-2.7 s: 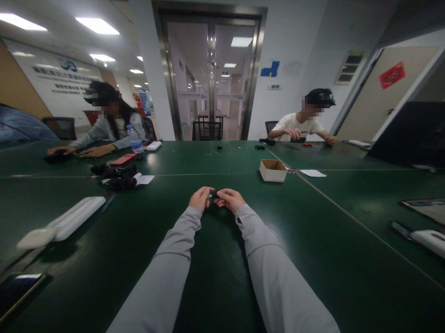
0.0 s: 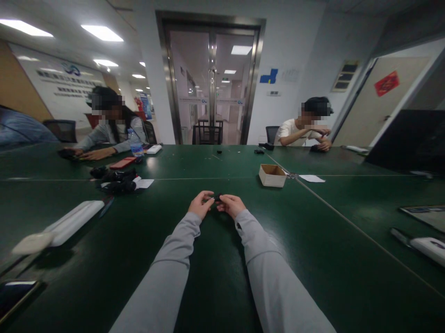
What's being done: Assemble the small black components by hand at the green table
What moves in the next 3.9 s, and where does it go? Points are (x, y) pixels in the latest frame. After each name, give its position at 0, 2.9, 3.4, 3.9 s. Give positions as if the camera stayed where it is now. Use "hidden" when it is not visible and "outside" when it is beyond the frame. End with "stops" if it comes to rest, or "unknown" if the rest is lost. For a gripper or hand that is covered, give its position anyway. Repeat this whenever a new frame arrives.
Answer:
small black component with metal screw: (217, 198) hidden (252, 228) (222, 202)

